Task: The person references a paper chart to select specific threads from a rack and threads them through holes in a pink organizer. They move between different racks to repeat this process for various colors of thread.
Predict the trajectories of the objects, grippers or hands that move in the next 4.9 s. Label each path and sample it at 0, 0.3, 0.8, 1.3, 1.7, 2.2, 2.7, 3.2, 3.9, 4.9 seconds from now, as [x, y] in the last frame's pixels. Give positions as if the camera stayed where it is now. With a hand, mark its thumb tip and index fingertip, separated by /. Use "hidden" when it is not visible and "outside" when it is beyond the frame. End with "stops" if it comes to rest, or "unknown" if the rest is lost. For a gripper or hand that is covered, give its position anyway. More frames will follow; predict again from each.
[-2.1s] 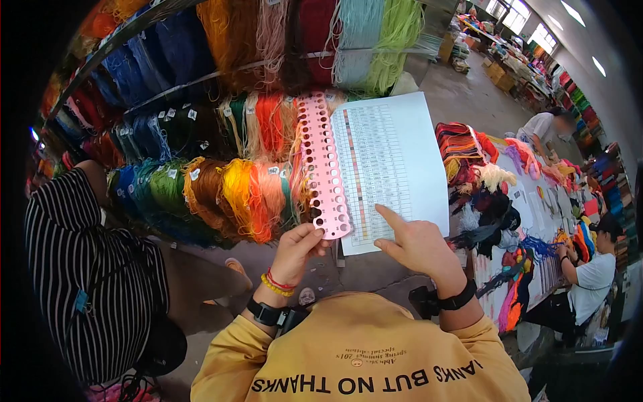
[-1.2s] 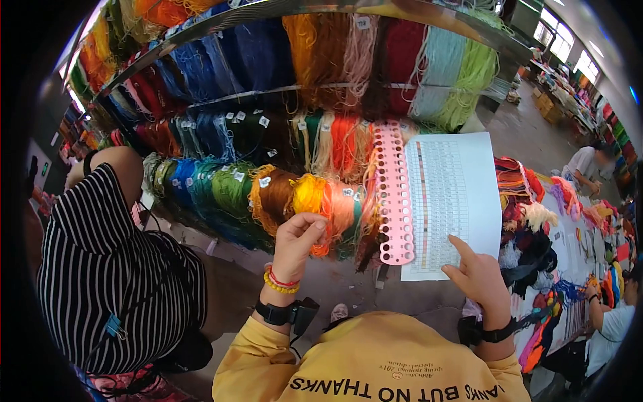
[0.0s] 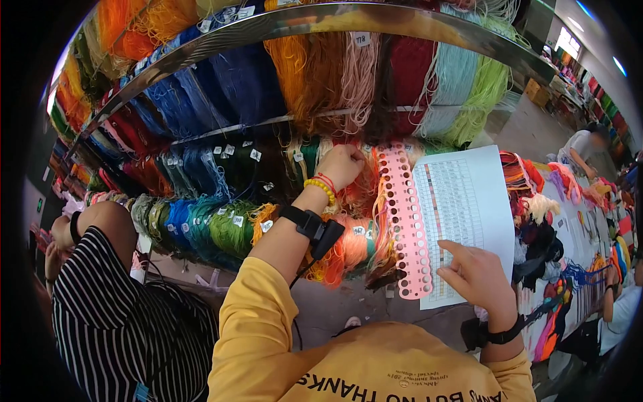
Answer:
pale peach thread strand: hidden hidden hidden hidden [348, 162] [444, 229] [446, 282] [444, 324] [452, 345] [411, 290]
left hand: [361, 162]/[359, 160] [356, 169]/[348, 168] [343, 170]/[341, 168] [345, 163]/[340, 164] [342, 168]/[340, 169] [368, 215]/[367, 212] [386, 294]/[391, 286] [441, 331]/[448, 316] [440, 347]/[436, 348] [400, 291]/[406, 285]
right hand: [443, 273]/[446, 248] [418, 256]/[418, 237] [357, 179]/[363, 176] [359, 177]/[366, 177] [356, 165]/[355, 158] [519, 256]/[519, 258] [622, 279]/[621, 269] [450, 329]/[448, 323] [468, 347]/[469, 344] [422, 291]/[422, 287]

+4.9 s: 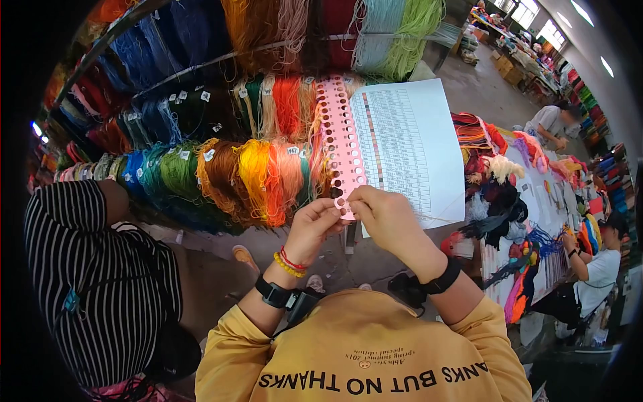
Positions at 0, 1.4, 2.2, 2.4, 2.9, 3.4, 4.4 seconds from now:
pink thread organizer: [341, 148] [340, 149] [343, 147] [341, 146] [310, 150] [252, 294] hidden
pale peach thread strand: [347, 206] [341, 239] [287, 224] [290, 236] hidden hidden hidden
left hand: [336, 209]/[342, 204] [330, 221]/[338, 222] [221, 231]/[223, 244] [225, 267]/[228, 273] [235, 283]/[236, 282] [249, 312]/[249, 307] outside
right hand: [357, 205]/[358, 201] [351, 252]/[350, 245] [367, 202]/[369, 214] [366, 201]/[367, 212] [331, 227]/[339, 209] [236, 349]/[222, 330] outside

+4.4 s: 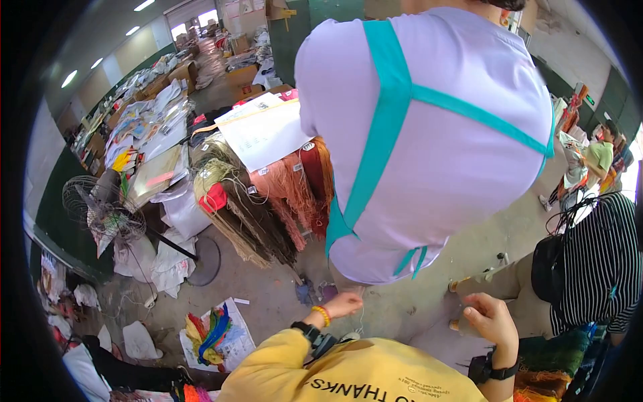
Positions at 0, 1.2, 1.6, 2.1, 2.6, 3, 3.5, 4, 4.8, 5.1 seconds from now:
left hand: [362, 304]/[362, 304] [501, 229]/[495, 201] [537, 176]/[546, 145] [543, 144]/[556, 114] [536, 122]/[548, 91] [522, 126]/[522, 102] [442, 191]/[435, 182] [388, 150]/[387, 156] [388, 156]/[384, 156] [386, 157]/[377, 156]
right hand: [468, 311]/[469, 302] [503, 156]/[499, 152] [492, 128]/[484, 112] [486, 133]/[479, 115] [476, 157]/[470, 142] [417, 161]/[415, 159] [399, 159]/[396, 153] [406, 155]/[404, 154] [393, 157]/[392, 160] [389, 152]/[388, 154]

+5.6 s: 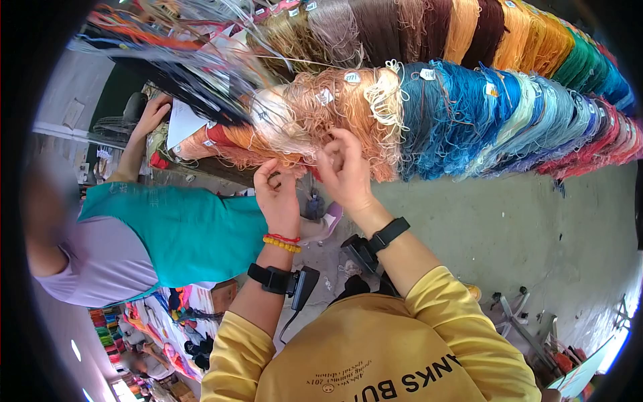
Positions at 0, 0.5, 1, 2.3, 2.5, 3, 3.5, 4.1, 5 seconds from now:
tan thread strand: hidden hidden [312, 167] [378, 231] [386, 273] [358, 315] [338, 310] outside outside
left hand: [291, 170]/[278, 158] [292, 179]/[285, 171] [298, 171]/[298, 164] [319, 164]/[328, 161] [346, 214]/[352, 211] [350, 256]/[358, 248] [340, 258]/[345, 251] outside outside
right hand: [323, 155]/[326, 141] [314, 140]/[321, 136] [319, 153]/[323, 151] [414, 279]/[416, 282] [409, 357]/[407, 362] [357, 386]/[358, 386] outside outside outside

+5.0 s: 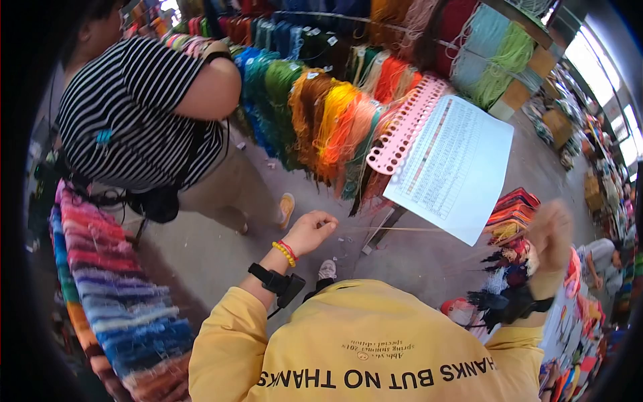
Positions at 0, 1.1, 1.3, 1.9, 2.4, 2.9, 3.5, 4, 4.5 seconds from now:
tan thread strand: [417, 230] [381, 158] [378, 158] [365, 154] [377, 169] [365, 183] hidden hidden hidden
left hand: [334, 224]/[334, 223] [378, 161]/[384, 156] [379, 160]/[384, 158] [340, 141]/[345, 142] [362, 152]/[368, 154] [273, 197]/[271, 205] [380, 174]/[388, 178] [384, 175]/[389, 178] [385, 175]/[390, 181]
right hand: [552, 216]/[547, 221] [386, 166]/[392, 155] [382, 160]/[390, 157] [409, 160]/[412, 162] [399, 173]/[398, 188] [414, 163]/[407, 172] [399, 169]/[397, 182] [511, 187]/[514, 187] [496, 186]/[488, 186]

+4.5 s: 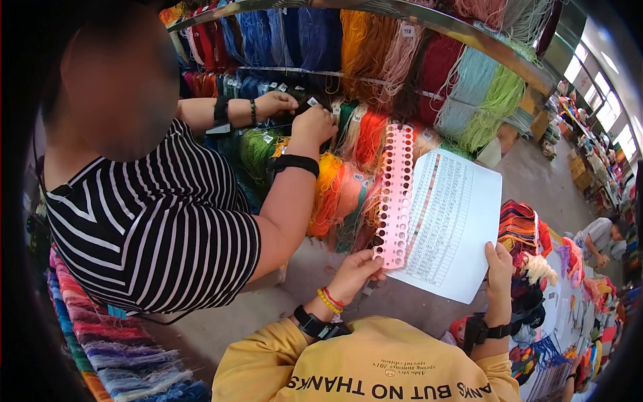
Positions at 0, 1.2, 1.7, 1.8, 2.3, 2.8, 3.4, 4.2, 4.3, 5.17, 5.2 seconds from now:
pink thread organizer: [396, 196] [435, 223] [435, 213] [433, 212] [428, 202] [419, 199] [415, 195] [423, 198] [426, 199] [430, 203] [430, 203]
printed paper color chart: [450, 225] [491, 249] [484, 239] [484, 239] [481, 237] [473, 239] [468, 239] [498, 244] [507, 241] [479, 246] [479, 247]
left hand: [380, 259]/[385, 261] [408, 280]/[414, 276] [413, 276]/[418, 271] [412, 276]/[416, 269] [412, 267]/[415, 265] [410, 268]/[416, 266] [408, 265]/[416, 267] [406, 264]/[410, 267] [408, 266]/[412, 268] [425, 281]/[428, 275] [426, 282]/[428, 275]
right hand: [490, 243]/[482, 242] [523, 260]/[520, 254] [513, 251]/[509, 247] [514, 251]/[509, 246] [515, 250]/[511, 247] [515, 254]/[511, 250] [512, 259]/[509, 254] [532, 256]/[530, 250] [537, 255]/[535, 248] [510, 248]/[505, 243] [510, 247]/[505, 243]

